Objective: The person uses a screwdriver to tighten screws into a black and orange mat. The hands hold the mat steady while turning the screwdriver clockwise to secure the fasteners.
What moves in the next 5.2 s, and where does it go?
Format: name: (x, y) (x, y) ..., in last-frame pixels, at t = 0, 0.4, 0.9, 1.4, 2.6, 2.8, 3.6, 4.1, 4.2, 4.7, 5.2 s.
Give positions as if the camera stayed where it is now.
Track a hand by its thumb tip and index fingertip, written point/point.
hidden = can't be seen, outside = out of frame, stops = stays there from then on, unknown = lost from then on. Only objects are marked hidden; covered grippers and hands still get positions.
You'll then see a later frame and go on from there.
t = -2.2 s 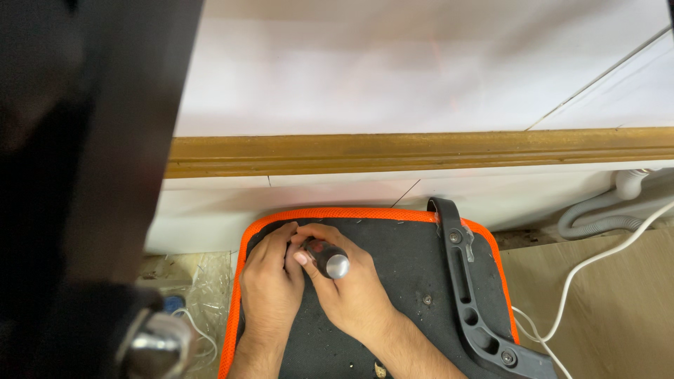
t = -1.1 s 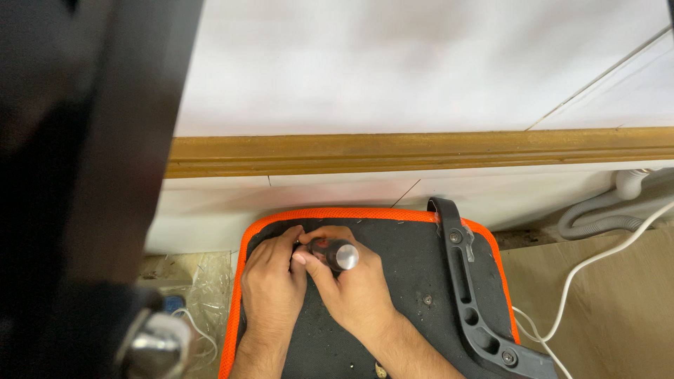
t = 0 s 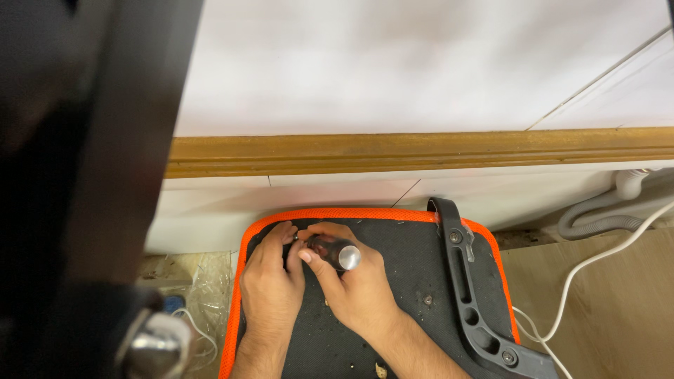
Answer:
dark-handled screwdriver with silver cap: (334, 251) (331, 246) (327, 242) (336, 234) (340, 238) (340, 232) (337, 238) (333, 233) (331, 234) (324, 232) (324, 228)
left hand: (296, 242)/(285, 225) (294, 242)/(286, 225) (294, 243)/(292, 230) (296, 243)/(290, 228) (296, 242)/(293, 231) (297, 241)/(295, 230) stops
right hand: (308, 259)/(312, 232) (304, 252)/(305, 231) (300, 252)/(302, 234) (301, 245)/(313, 216) (307, 248)/(308, 231) (311, 247)/(310, 239) (303, 248)/(300, 245) (303, 247)/(304, 237) (307, 245)/(303, 241) (299, 245)/(307, 207) (300, 246)/(304, 220)

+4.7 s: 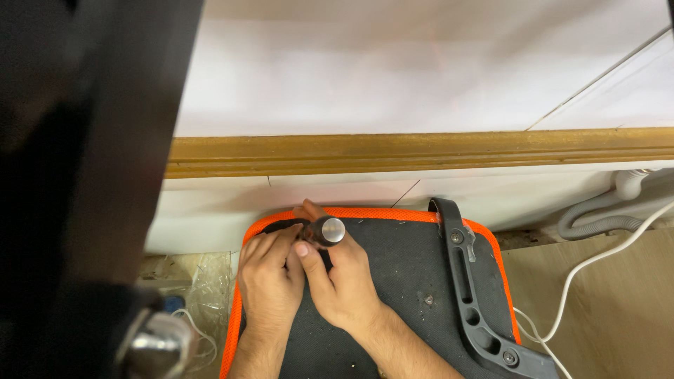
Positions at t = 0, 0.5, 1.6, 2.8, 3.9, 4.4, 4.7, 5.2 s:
right hand: (299, 244)/(306, 207) (299, 245)/(303, 219) (299, 241)/(303, 226) (298, 242)/(310, 229) (300, 244)/(310, 218) (296, 246)/(304, 224) (298, 246)/(302, 220) (300, 245)/(313, 233)

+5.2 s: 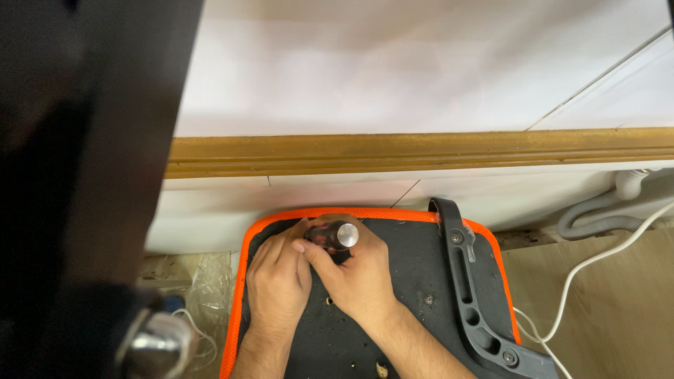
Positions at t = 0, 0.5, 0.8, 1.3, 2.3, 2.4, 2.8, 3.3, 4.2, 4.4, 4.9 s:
dark-handled screwdriver with silver cap: (334, 235) (329, 237) (326, 236) (332, 236) (322, 247) (320, 249) (330, 259) (339, 219) (320, 235) (323, 249) (328, 254)
right hand: (302, 245)/(315, 232) (300, 247)/(307, 221) (300, 249)/(305, 223) (302, 246)/(314, 235) (295, 251)/(307, 231) (296, 253)/(306, 230) (299, 257)/(306, 233) (309, 233)/(311, 227) (298, 243)/(304, 231) (298, 251)/(307, 222) (301, 254)/(308, 224)

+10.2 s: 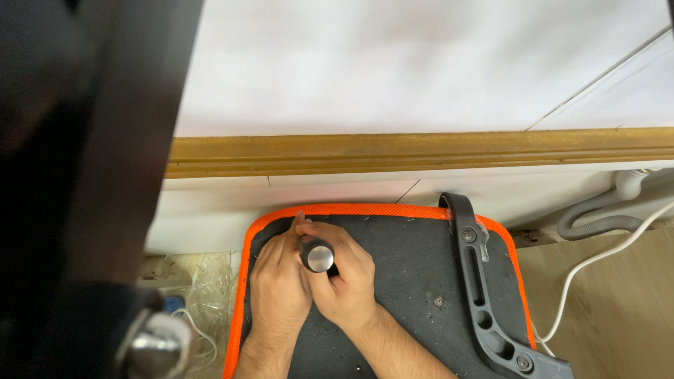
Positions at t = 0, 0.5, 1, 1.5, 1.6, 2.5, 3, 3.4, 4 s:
dark-handled screwdriver with silver cap: (315, 254) (326, 258) (329, 254) (328, 254) (327, 255) (332, 255) (336, 253) (331, 248) (332, 249)

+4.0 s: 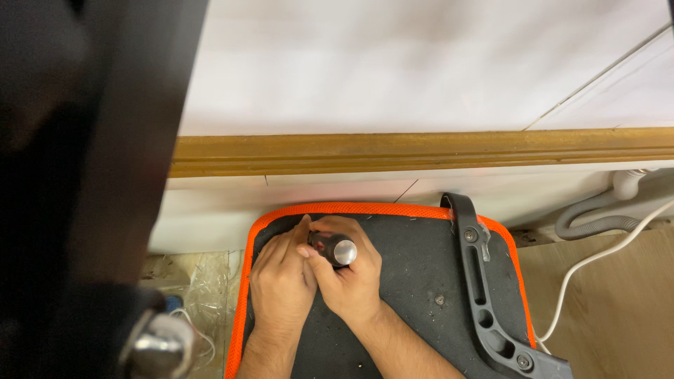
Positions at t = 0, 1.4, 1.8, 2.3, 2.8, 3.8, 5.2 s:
left hand: (309, 242)/(304, 219) (306, 244)/(305, 223) (306, 245)/(304, 224) (301, 247)/(302, 227) (302, 248)/(297, 230) stops
right hand: (302, 245)/(317, 226) (300, 249)/(312, 228) (298, 253)/(315, 228) (294, 252)/(307, 232) (299, 255)/(304, 227) (301, 252)/(302, 227) (295, 250)/(307, 229)

